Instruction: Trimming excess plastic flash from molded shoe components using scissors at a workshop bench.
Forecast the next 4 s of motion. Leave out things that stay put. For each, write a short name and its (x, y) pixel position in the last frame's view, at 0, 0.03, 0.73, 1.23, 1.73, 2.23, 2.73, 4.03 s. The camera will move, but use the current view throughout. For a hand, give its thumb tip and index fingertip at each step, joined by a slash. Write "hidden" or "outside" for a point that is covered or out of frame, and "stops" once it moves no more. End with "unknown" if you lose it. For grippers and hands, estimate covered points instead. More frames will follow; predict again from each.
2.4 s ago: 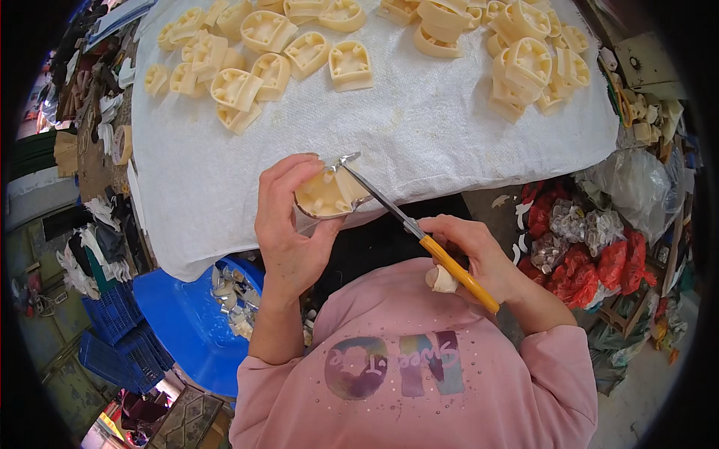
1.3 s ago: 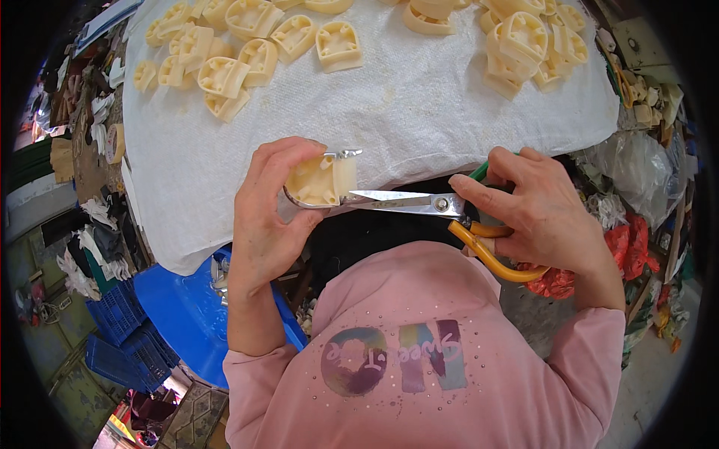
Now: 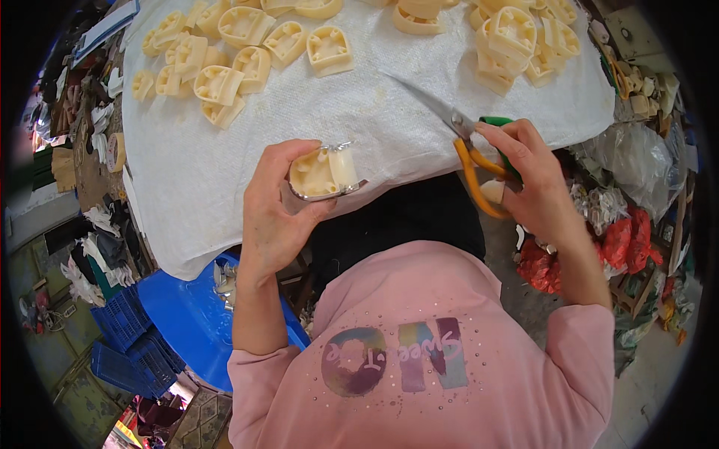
scissors with green and yellow handles: (467, 132) (466, 123) (510, 106) (474, 104) (450, 57) (530, 108) (455, 97) (425, 60)
cream heel block with silver covering: (324, 172) (326, 170) (364, 151) (357, 150) (357, 149) (362, 150) (356, 145) hidden
left hand: (322, 202)/(313, 146) (322, 200)/(314, 145) (350, 179)/(355, 127) (350, 178)/(355, 126) (354, 179)/(352, 124) (353, 180)/(348, 127) (352, 170)/(349, 121) (223, 288)/(204, 299)
right hand: (492, 188)/(472, 140) (490, 185)/(473, 133) (497, 138)/(482, 84) (458, 131)/(454, 87) (435, 84)/(436, 38) (476, 128)/(465, 82) (439, 128)/(430, 79) (415, 132)/(420, 76)

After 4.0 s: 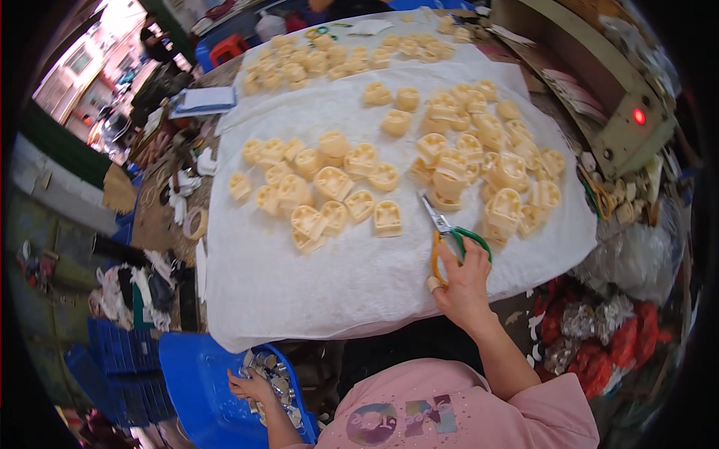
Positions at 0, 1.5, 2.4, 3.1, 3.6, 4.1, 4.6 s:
stack of white-backed strips: hidden hidden hidden (564, 85) (554, 70) (393, 281) (381, 287)
left hand: (248, 371)/(227, 373) (383, 296)/(373, 271) (382, 296)/(381, 270) (369, 309)/(370, 287) (387, 296)/(379, 272) (350, 279)/(360, 265) (354, 307)/(347, 282)
right hand: (437, 282)/(444, 244) (573, 110)/(581, 100) (548, 78)/(545, 66) (578, 69)/(577, 59) (579, 80)/(580, 67) (445, 277)/(444, 272) (407, 302)/(400, 286)

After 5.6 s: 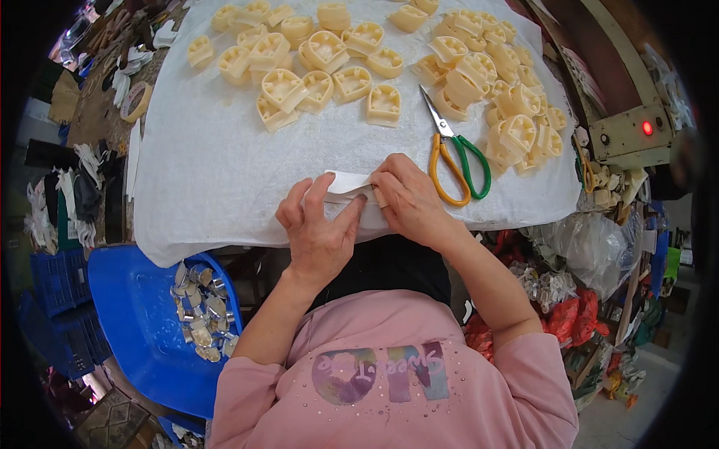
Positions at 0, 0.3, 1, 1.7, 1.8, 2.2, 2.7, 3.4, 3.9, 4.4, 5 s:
stack of white-backed strips: (351, 186) (381, 189) (375, 184) stops
silver strip with white backing: (351, 180) (489, 130) (308, 163) (301, 175) (302, 177) (291, 175) (314, 168) (398, 128) (362, 101) (344, 193) (345, 205)
cream plastic heel block: (325, 51) (325, 51) (325, 51) (327, 49) (340, 36) (388, 68) (390, 70) (391, 69) (464, 82) (425, 224) (398, 234)
cream plastic heel block: hidden hidden hidden hidden (318, 54) (384, 88) stops
left hand: (349, 216)/(362, 201) (348, 217)/(365, 201) (295, 176)/(325, 169) (282, 178)/(313, 167) (284, 180)/(314, 169) (271, 179)/(305, 166) (295, 172)/(326, 159) (396, 128)/(394, 131) (366, 117)/(375, 133) (334, 197)/(355, 175) (348, 210)/(381, 187)
right hand: (381, 194)/(380, 184) (472, 161)/(479, 147) (390, 107)/(373, 78) (357, 60)/(322, 46) (353, 51)/(330, 33) (401, 97)/(384, 67) (415, 107)/(394, 75) (408, 101)/(396, 80) (485, 84)/(480, 61) (421, 223)/(446, 198) (408, 227)/(424, 217)

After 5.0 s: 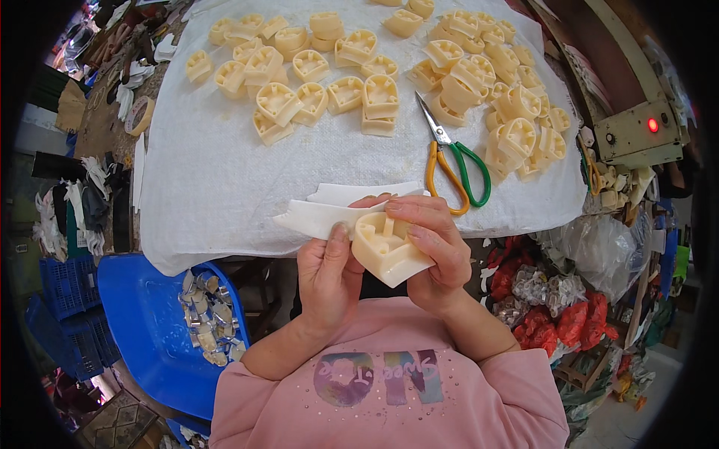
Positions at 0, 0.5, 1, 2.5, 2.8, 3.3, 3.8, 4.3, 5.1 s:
silver strip with white backing: (335, 219) (340, 227) (348, 219) (355, 233) (365, 248) (375, 246) (370, 223) (397, 211) (399, 225)
cream plastic heel block: (389, 247) (389, 243) (375, 232) (371, 234) (380, 248) (381, 262) (381, 236) (376, 240) (390, 239)
left hand: (337, 224)/(372, 199) (339, 235)/(367, 205) (323, 222)/(347, 205) (349, 242)/(349, 215) (377, 253)/(367, 241) (366, 239)/(354, 259) (373, 249)/(376, 245) (367, 255)/(366, 254) (381, 262)/(385, 264)
right hand: (399, 239)/(408, 232) (396, 232)/(409, 221) (393, 247)/(380, 232) (383, 246)/(379, 228) (396, 256)/(383, 240) (408, 263)/(384, 254) (399, 248)/(381, 238) (429, 236)/(428, 214) (416, 252)/(406, 226)

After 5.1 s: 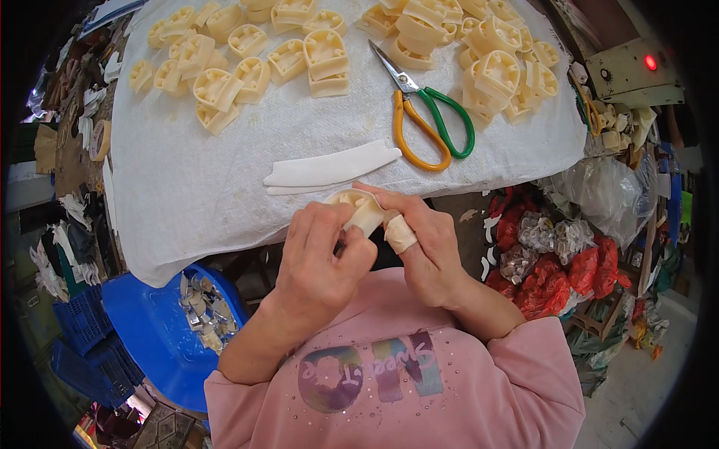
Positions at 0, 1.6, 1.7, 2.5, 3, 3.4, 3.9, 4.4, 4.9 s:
silver strip with white backing: (365, 195) (360, 194) (361, 194) (362, 199) (361, 169) (341, 191) (354, 206) (343, 187) (333, 185)
cream plastic heel block: (357, 213) (369, 215) (370, 216) (382, 221) (376, 195) (359, 218) (365, 233) (350, 217) (341, 212)
left hand: (353, 239)/(355, 242) (359, 210)/(346, 202) (360, 210)/(348, 202) (372, 210)/(359, 200) (372, 260)/(368, 223) (346, 209)/(360, 164) (301, 206)/(341, 153) (320, 193)/(323, 149) (303, 189)/(319, 176)
right hand: (390, 223)/(373, 195) (376, 190)/(377, 183) (374, 190)/(376, 185) (380, 190)/(384, 184) (379, 220)/(382, 130) (359, 242)/(372, 155) (360, 184)/(347, 194) (354, 207)/(337, 172) (353, 212)/(332, 174)

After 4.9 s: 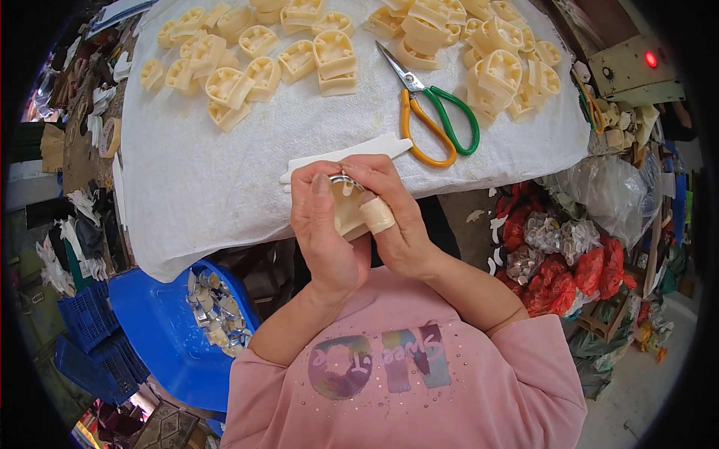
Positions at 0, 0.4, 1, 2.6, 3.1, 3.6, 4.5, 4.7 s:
silver strip with white backing: (343, 180) (338, 159) (344, 160) (357, 177) (353, 154) (359, 152) (372, 171) (368, 184)
cream plastic heel block: (351, 207) (345, 193) (354, 191) (366, 202) (351, 190) (355, 188) (390, 186) (390, 193)
left hand: (314, 183)/(330, 171) (308, 186)/(330, 141) (339, 194)/(326, 142) (381, 215)/(345, 172) (368, 197)/(327, 175) (367, 197)/(348, 163) (367, 215)/(366, 195) (371, 213)/(349, 183)
right hand: (363, 206)/(342, 170) (384, 181)/(349, 159) (380, 191)/(363, 143) (384, 164)/(365, 156) (374, 169)/(356, 139) (378, 168)/(361, 138) (409, 149)/(383, 146) (403, 153)/(378, 163)

